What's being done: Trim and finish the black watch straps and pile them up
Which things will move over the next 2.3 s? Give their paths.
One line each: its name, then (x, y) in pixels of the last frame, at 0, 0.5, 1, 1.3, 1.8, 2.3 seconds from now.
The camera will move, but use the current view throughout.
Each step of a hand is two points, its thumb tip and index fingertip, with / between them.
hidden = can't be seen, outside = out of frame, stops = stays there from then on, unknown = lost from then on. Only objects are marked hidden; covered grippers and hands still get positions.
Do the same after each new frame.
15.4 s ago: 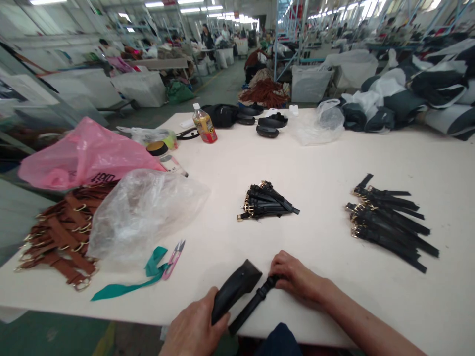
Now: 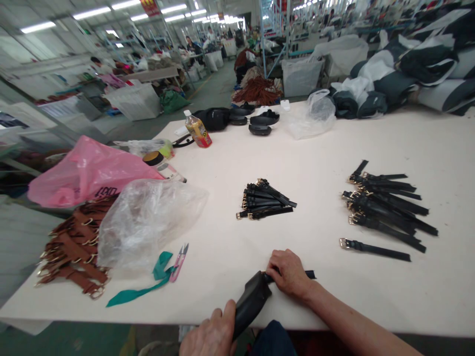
black vacuum nozzle tool: hidden hidden hidden (247, 295) (239, 300) (233, 297)
right hand: (269, 269)/(271, 274) (268, 271)/(271, 275) (268, 270)/(271, 275) (269, 270)/(271, 275) (266, 270)/(269, 276) (274, 285)/(270, 278)

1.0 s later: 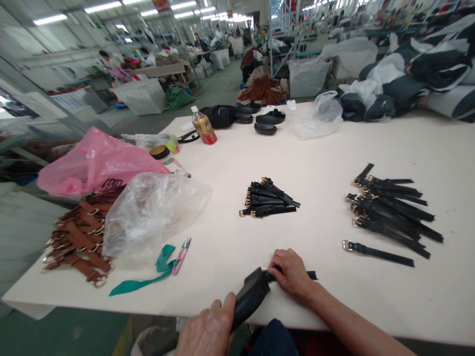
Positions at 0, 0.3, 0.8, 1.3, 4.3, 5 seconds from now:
black vacuum nozzle tool: hidden (249, 290) (241, 294) (235, 291) hidden hidden
black watch strap with gold buckle: (274, 211) (274, 211) (274, 211) (274, 211) (274, 211) (276, 257)
right hand: (270, 267)/(273, 273) (271, 267)/(273, 272) (268, 267)/(271, 273) (275, 282)/(272, 275) (316, 225)/(311, 217) (276, 261)/(271, 256)

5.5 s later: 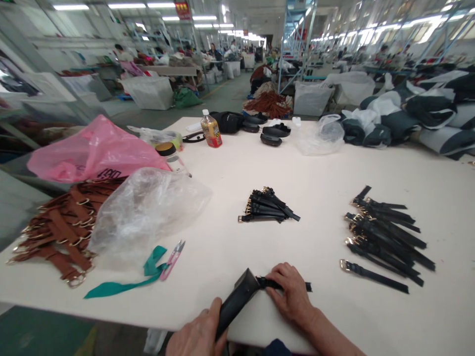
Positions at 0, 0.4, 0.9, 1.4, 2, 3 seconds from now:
left hand: (217, 326)/(220, 298) (216, 327)/(222, 298) (217, 329)/(221, 300) (214, 327)/(225, 298) (214, 341)/(228, 310) (215, 331)/(228, 308)

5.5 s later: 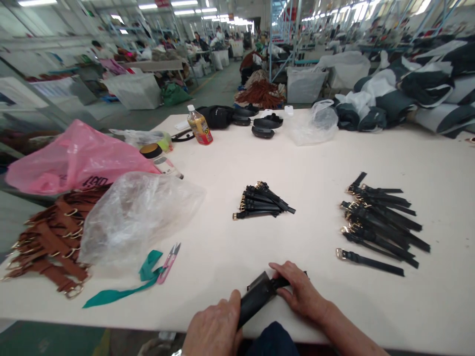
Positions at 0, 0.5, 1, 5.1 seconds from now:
black vacuum nozzle tool: (255, 298) (256, 297) (246, 305) hidden
black watch strap with gold buckle: (281, 282) (281, 283) (280, 283) (288, 292)
right hand: (280, 291)/(271, 269) (281, 291)/(271, 269) (281, 291)/(271, 272) (256, 291)/(259, 295)

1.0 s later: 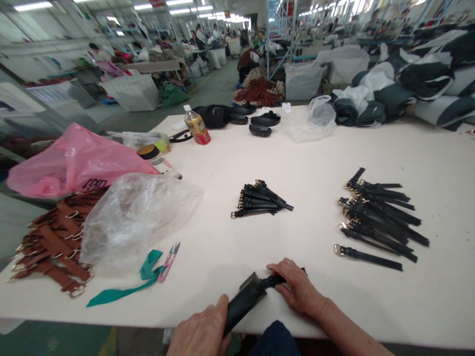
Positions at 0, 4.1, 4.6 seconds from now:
black watch strap with gold buckle: (278, 279) (286, 288) hidden
right hand: (280, 287)/(269, 268) (255, 288)/(258, 292) unknown

